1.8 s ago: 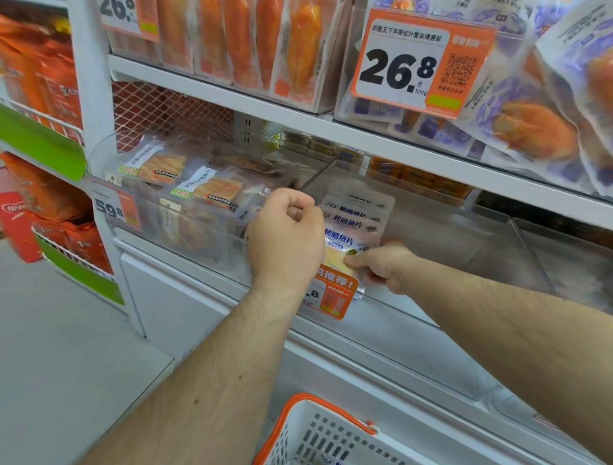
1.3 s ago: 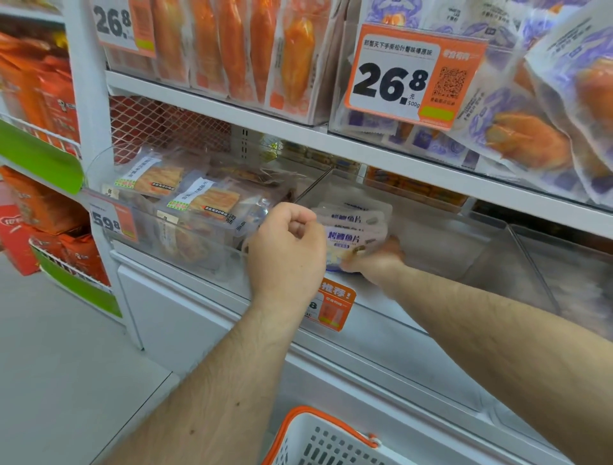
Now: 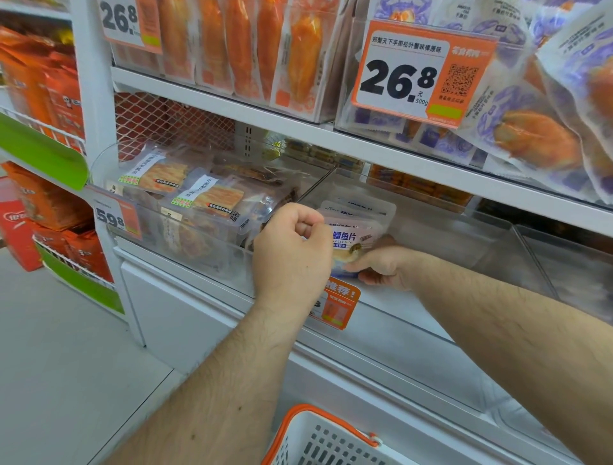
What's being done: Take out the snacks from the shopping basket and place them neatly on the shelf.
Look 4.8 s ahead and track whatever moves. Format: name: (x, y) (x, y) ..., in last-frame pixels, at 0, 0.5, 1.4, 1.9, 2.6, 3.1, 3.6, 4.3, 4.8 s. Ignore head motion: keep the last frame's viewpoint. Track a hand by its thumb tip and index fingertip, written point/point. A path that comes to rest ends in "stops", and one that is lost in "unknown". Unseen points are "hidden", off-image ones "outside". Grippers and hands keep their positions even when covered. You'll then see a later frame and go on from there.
white and purple cod fillet packet: (345, 249) (347, 250) (348, 249) (349, 246) (351, 244) (351, 246) (352, 253) (348, 258) (345, 262)
left hand: (319, 223)/(329, 222) (324, 223)/(333, 224) (326, 224)/(334, 226) (327, 225)/(337, 225) (329, 229)/(339, 228) (328, 228)/(338, 227) (327, 228)/(338, 227) (367, 266)/(379, 273) (420, 416)/(419, 426)
right hand: (342, 271)/(344, 256) (339, 273)/(342, 253) (333, 267)/(343, 248) (332, 263)/(342, 249) (326, 259)/(341, 252) (325, 264)/(347, 249) (334, 274)/(348, 260) (365, 286)/(376, 276) (446, 308)/(446, 318)

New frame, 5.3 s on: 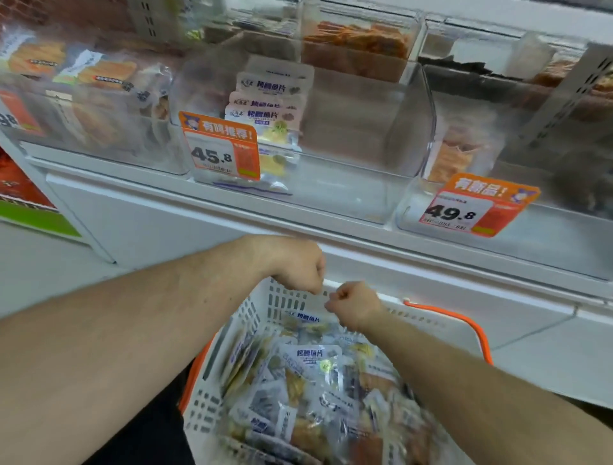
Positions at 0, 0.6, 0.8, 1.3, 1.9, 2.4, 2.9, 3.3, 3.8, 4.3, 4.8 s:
white and purple cod fillet packet: (311, 369) (314, 360) (318, 325) (298, 257) (274, 86) (253, 125) (263, 151) (266, 158) (269, 166) stops
white and purple cod fillet packet: hidden hidden hidden hidden hidden hidden hidden hidden hidden (304, 323) (315, 340)
left hand: (317, 286)/(311, 292) (321, 286)/(322, 286) (316, 279)/(314, 277) (287, 246)/(294, 218) (216, 85)/(222, 80) (192, 78)/(193, 64) (215, 84)/(222, 71) (277, 154)/(283, 156) (303, 277)/(294, 281) (305, 280)/(294, 283) (309, 274)/(298, 276)
right hand: (330, 304)/(334, 310) (339, 346)/(337, 349) (346, 305)/(341, 310) (351, 234)/(351, 241) (330, 115)/(330, 109) (293, 133)/(288, 134) (282, 164)/(293, 163) (306, 108)/(300, 110) (332, 263)/(327, 272) (310, 319)/(315, 308) (329, 321)/(328, 325)

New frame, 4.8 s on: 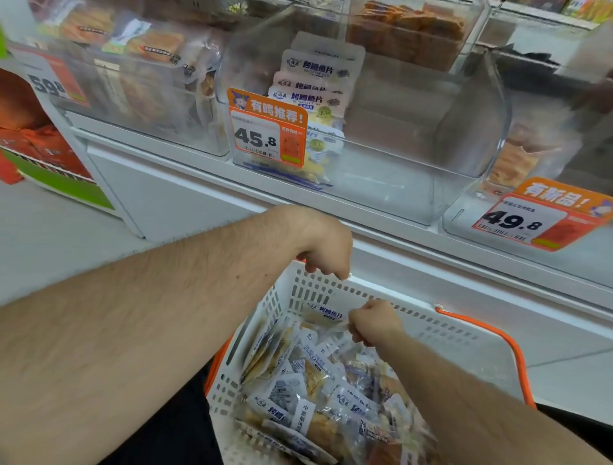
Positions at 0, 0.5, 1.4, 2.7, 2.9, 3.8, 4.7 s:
white and purple cod fillet packet: (340, 337) (344, 294) (358, 121) (309, 146) (313, 140) (323, 107) (328, 102)
left hand: (345, 272)/(332, 272) (341, 272)/(326, 246) (291, 81)/(292, 78) (255, 42)/(265, 33) (256, 40)/(264, 32) (273, 45)/(280, 41) (285, 51)/(291, 47)
right hand: (356, 320)/(355, 324) (385, 302)/(382, 298) (393, 140)/(383, 126) (301, 151)/(317, 156) (307, 145)/(319, 138) (310, 120)/(346, 94) (312, 125)/(318, 107)

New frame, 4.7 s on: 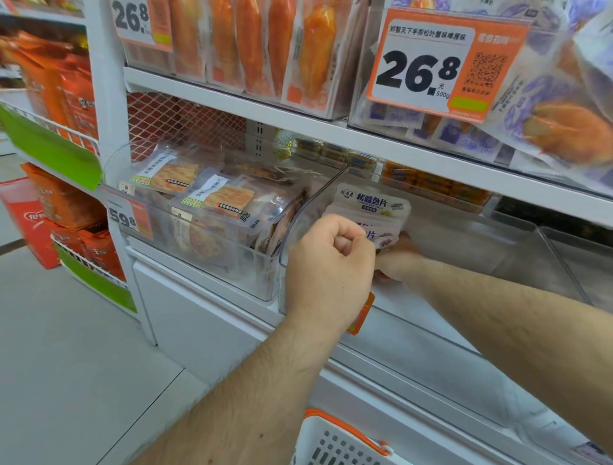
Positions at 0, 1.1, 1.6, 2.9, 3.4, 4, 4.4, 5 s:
white and purple cod fillet packet: (375, 249) (376, 251) (370, 256) (358, 264) (364, 271) (370, 307) stops
left hand: (359, 240)/(370, 243) (360, 238)/(371, 241) (352, 238)/(365, 241) (342, 237)/(355, 234) (350, 241)/(362, 241) (377, 276)/(388, 284) (443, 416)/(459, 428) outside
right hand: (358, 269)/(364, 250) (355, 275)/(384, 217) (352, 288)/(361, 263) (351, 278)/(358, 267) (359, 289)/(366, 277) (381, 282)/(404, 273) (495, 341)/(502, 352) outside

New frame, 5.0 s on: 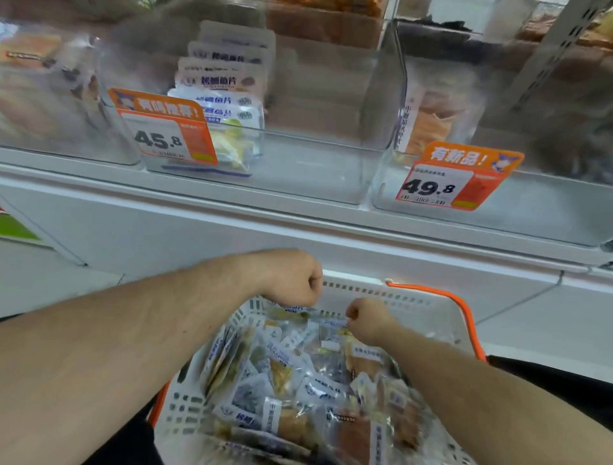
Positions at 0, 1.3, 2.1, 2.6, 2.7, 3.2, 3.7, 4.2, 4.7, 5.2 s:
clear packet of orange squid strips: (366, 362) (460, 204) (496, 83) (438, 119) (437, 121) (430, 129) (466, 123) stops
clear packet of orange squid strips: (402, 414) (402, 414) (402, 414) (402, 414) (402, 414) (402, 414) (402, 414) (402, 414) (408, 402) (439, 320)
left hand: (314, 292)/(319, 297) (483, 205)/(484, 191) (470, 77)/(479, 63) (418, 119)/(412, 114) unknown
right hand: (353, 319)/(347, 316) (509, 202)/(508, 189) outside (577, 127)/(571, 133) (577, 129)/(572, 136) (551, 141)/(547, 149) (499, 205)/(504, 216) (421, 340)/(418, 342) (412, 323)/(406, 316) (437, 320)/(421, 303)

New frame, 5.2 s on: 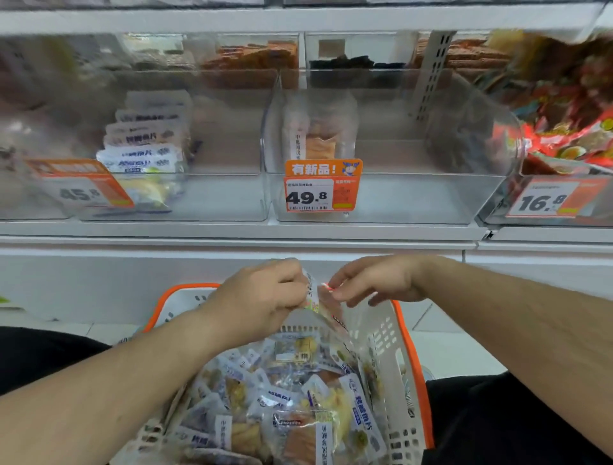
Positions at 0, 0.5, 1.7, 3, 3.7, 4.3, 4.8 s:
clear packet of orange squid strips: (324, 305) (311, 228) (320, 98) (318, 145) (322, 152) (316, 157) (316, 157)
left hand: (296, 293)/(295, 301) (252, 238)/(278, 229) (307, 99)/(302, 91) (288, 129)/(291, 131) (293, 135)/(294, 130) (295, 128)/(288, 114) (218, 274)/(219, 262)
right hand: (328, 306)/(328, 297) (342, 237)/(336, 220) (361, 167)/(368, 170) (359, 147)/(343, 147) (352, 156)/(351, 151) (320, 102)/(309, 103) (242, 271)/(234, 274)

